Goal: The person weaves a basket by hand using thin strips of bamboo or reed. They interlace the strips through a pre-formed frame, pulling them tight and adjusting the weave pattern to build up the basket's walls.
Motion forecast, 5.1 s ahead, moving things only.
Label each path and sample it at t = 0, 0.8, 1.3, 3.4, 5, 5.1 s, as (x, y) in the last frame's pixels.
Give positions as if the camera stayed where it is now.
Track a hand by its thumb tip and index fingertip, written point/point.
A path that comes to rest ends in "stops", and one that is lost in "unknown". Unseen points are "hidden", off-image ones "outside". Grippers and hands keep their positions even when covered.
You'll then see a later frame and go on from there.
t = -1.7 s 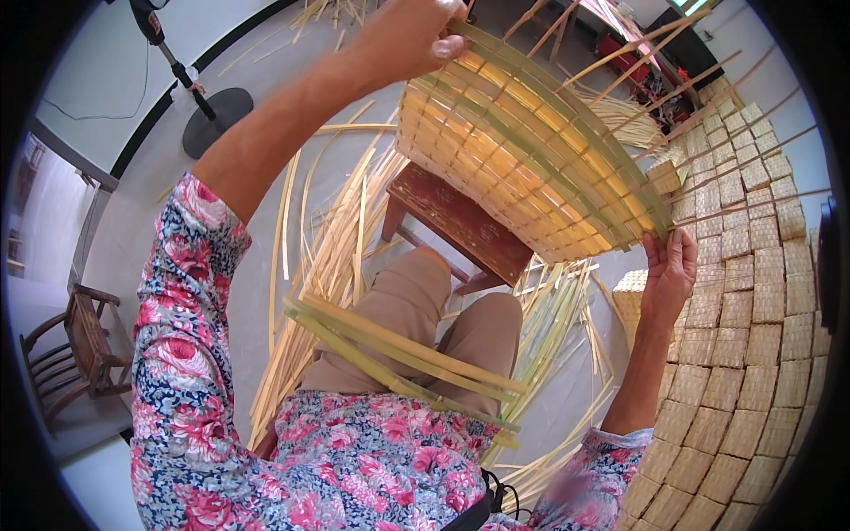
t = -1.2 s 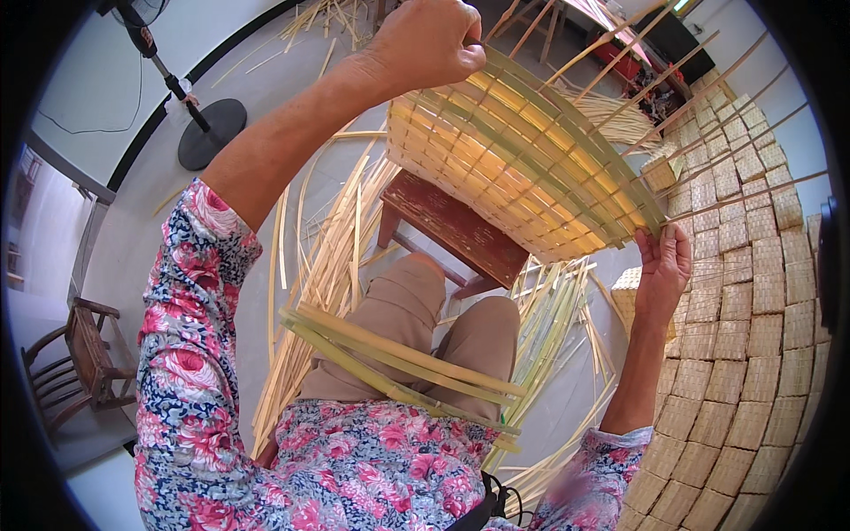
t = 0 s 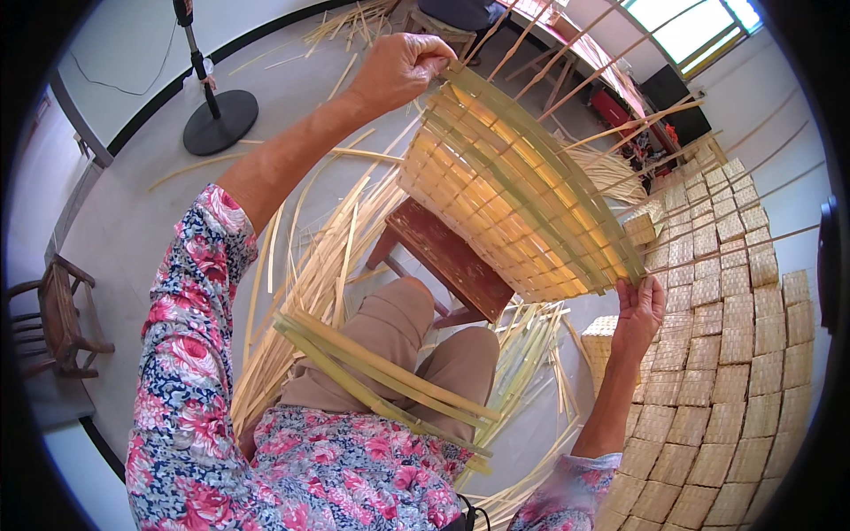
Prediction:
partly woven bamboo basket: (511, 199) (523, 204) (532, 218) (561, 284) (535, 226) (535, 226)
wide yellow bamboo strip: (392, 369) (392, 369) (392, 369) (392, 369) (593, 292) (621, 260)
left hand: (446, 61)/(452, 57) (439, 59)/(449, 55) (492, 113)/(516, 93) (440, 230)/(463, 204) (477, 326)/(485, 328) (491, 327)/(502, 327)
right hand: (649, 281)/(645, 273) (646, 281)/(642, 273) (643, 273)/(641, 262) (623, 319)/(630, 305) (630, 360)/(638, 319) (620, 370)/(634, 323)

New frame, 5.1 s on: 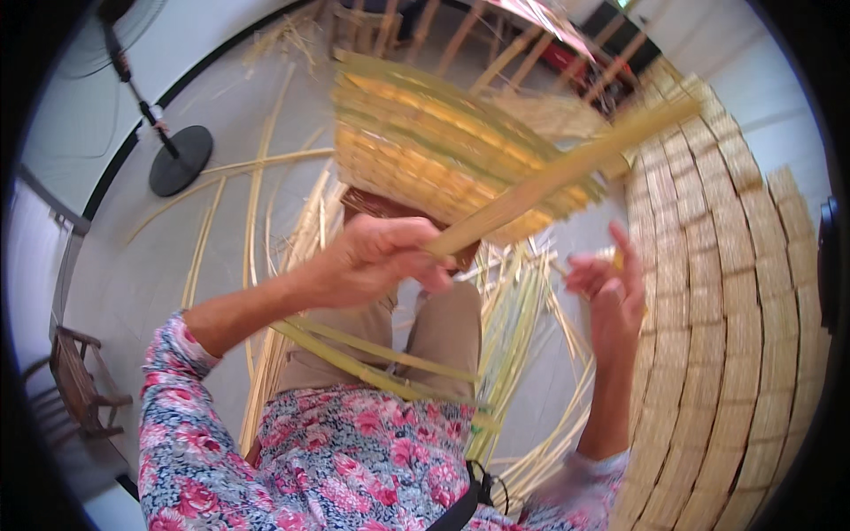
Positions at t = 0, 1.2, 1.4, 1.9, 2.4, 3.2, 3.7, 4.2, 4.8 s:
partly woven bamboo basket: (449, 149) (450, 158) (448, 154) (456, 155) (458, 154) (455, 175) (406, 114) (409, 96) (432, 124)
wide yellow bamboo strip: (564, 169) (692, 167) (701, 177) (702, 194) (702, 204) (701, 160) (461, 50) (448, 42) (457, 48)
left hand: (433, 264)/(447, 263) (463, 14)/outside (468, 36)/(460, 12) (542, 49)/(541, 34) (609, 100)/(606, 92) (595, 161)/(605, 153) (540, 166)/(554, 161) (557, 124)/(577, 88) (318, 20)/(313, 11)
right hand: (597, 284)/(604, 233) (590, 180)/(583, 183) (585, 182)/(579, 182) (584, 183)/(577, 185) (579, 181)/(571, 190) (577, 186)/(571, 184) (589, 175)/(590, 177) (580, 150)/(580, 146) (602, 148)/(595, 144)

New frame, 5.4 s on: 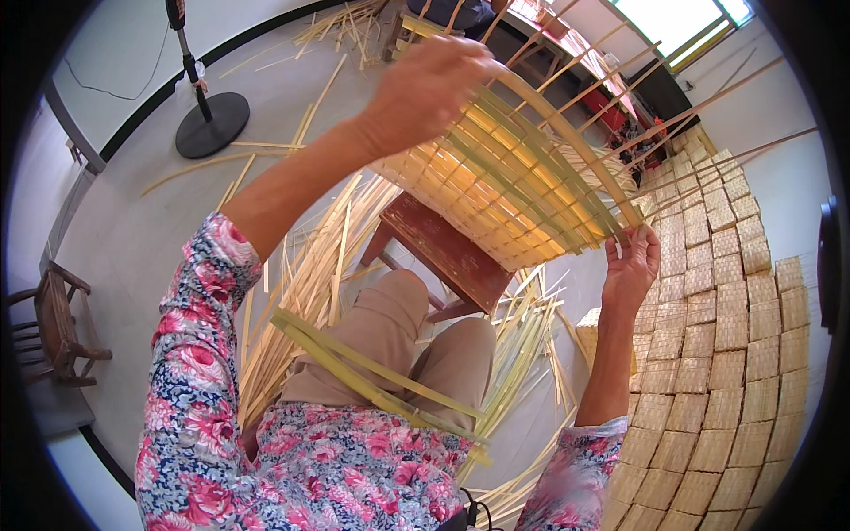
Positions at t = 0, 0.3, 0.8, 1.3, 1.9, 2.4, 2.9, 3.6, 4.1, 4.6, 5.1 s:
partly woven bamboo basket: (505, 179) (500, 178) (500, 185) (512, 206) (504, 207) (503, 198) (513, 200) (546, 257) (546, 257) (546, 257) (488, 194)
wide yellow bamboo strip: (558, 122) (555, 117) (546, 128) (562, 158) (561, 161) (558, 152) (553, 140) (545, 150) stops
narrow green bamboo strip: (385, 372) (385, 372) (385, 372) (385, 372) (385, 372) (385, 372) (385, 372) (406, 367) (429, 343) (685, 326) (728, 254)
left hand: (464, 79)/(493, 53) (488, 103)/(545, 84) (498, 110)/(539, 93) (528, 135)/(553, 104) (518, 125)/(512, 116) (478, 168)/(526, 135) (464, 120)/(512, 93) (330, 303)/(329, 293) (342, 280)/(336, 277) (424, 50)/(415, 51) (503, 5)/(473, 8)
right hand: (645, 232)/(643, 228) (642, 229)/(640, 225) (637, 238)/(636, 235) (642, 274)/(642, 265) (641, 265)/(639, 257) (641, 263)/(637, 252) (645, 266)/(639, 257) (512, 396)/(505, 395) (510, 400)/(506, 406) (617, 367)/(611, 360) (640, 256)/(639, 242)

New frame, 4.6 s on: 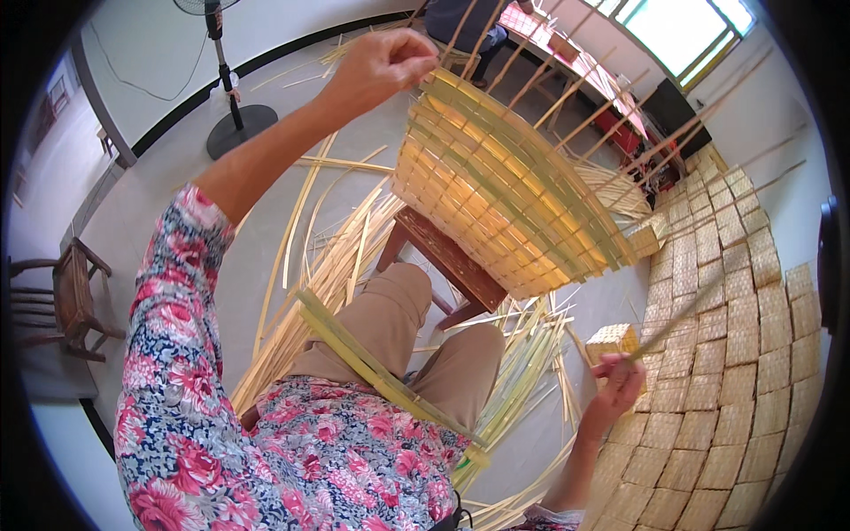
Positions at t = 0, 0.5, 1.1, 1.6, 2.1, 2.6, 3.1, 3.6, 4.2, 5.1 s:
partly woven bamboo basket: (505, 196) (488, 199) (502, 194) (518, 206) (518, 205) (525, 207) (530, 208) (545, 218) (474, 202) (483, 175)
narrow green bamboo strip: (684, 315) (717, 235) (734, 239) (728, 250) (728, 243) (723, 241) (719, 238) (763, 281) (777, 215) (560, 118)
left hand: (438, 68)/(432, 69) (502, 30)/(478, 34) (545, 60)/(526, 55) (562, 57)/(528, 36) (576, 85)/(566, 58) (614, 142)/(614, 111) (643, 193)/(646, 178) (634, 196)/(659, 201) (603, 214)/(630, 231) (524, 8)/outside
right hand: (621, 364)/(614, 358) (638, 253)/(637, 241) (629, 251)/(624, 249) (624, 254)/(618, 257) (618, 250)/(612, 255) (614, 247)/(610, 245) (615, 241)/(612, 242) (662, 266)/(662, 254) (655, 227)/(647, 218) (638, 230)/(633, 226)

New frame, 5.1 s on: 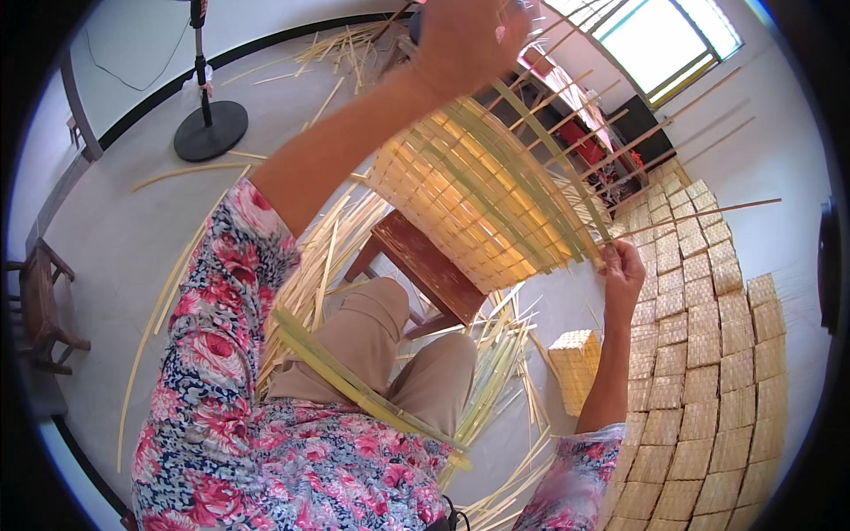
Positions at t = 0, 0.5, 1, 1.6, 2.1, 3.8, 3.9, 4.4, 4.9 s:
partly woven bamboo basket: (478, 199) (493, 198) (490, 196) (497, 200) (492, 208) (461, 237) (481, 203) stops
narrow green bamboo strip: (547, 139) (533, 136) (534, 149) (563, 167) (558, 179) hidden hidden hidden hidden
bunch of green bamboo strips: (365, 397) (365, 397) (365, 397) (365, 397) (365, 397) (365, 397) (365, 397) (364, 432) (361, 442)
left hand: (541, 35)/(561, 2) (497, 134)/(517, 113) (494, 134)/(515, 113) (558, 138)/(555, 135) (560, 165)/(551, 161) unknown
right hand: (612, 249)/(607, 244) (626, 252)/(618, 242) (616, 251)/(611, 244) (617, 244)/(610, 232) (617, 252)/(609, 244) (611, 258)/(605, 248) (592, 295)/(590, 285) (428, 439)/(422, 439) (415, 430)/(413, 422)

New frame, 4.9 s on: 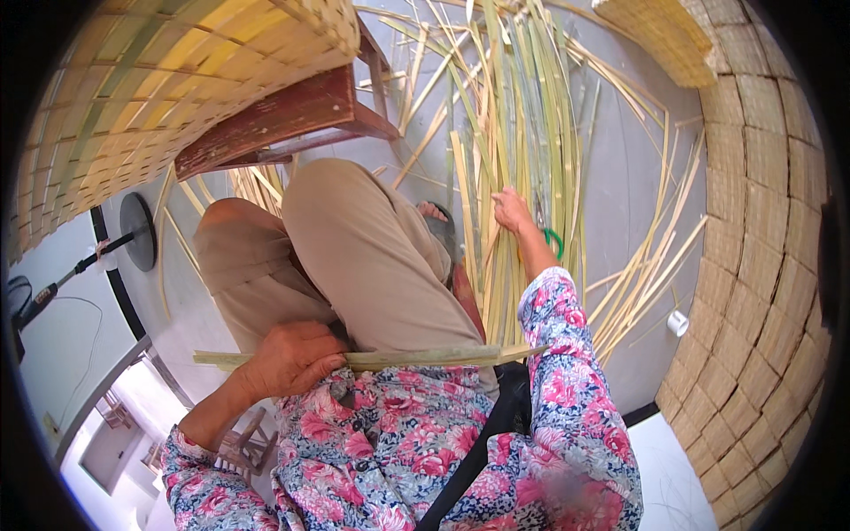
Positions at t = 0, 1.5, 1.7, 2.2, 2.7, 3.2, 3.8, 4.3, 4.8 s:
partly woven bamboo basket: (153, 80) (153, 80) (153, 80) (114, 104) (131, 100) (130, 99) (117, 116) (126, 115) (138, 117)
bunch of green bamboo strips: (372, 358) (332, 340) stops
left hand: (342, 361)/(339, 355) (113, 221)/(111, 206) unknown
right hand: (497, 207)/(491, 197) (641, 23)/(625, 12) unknown

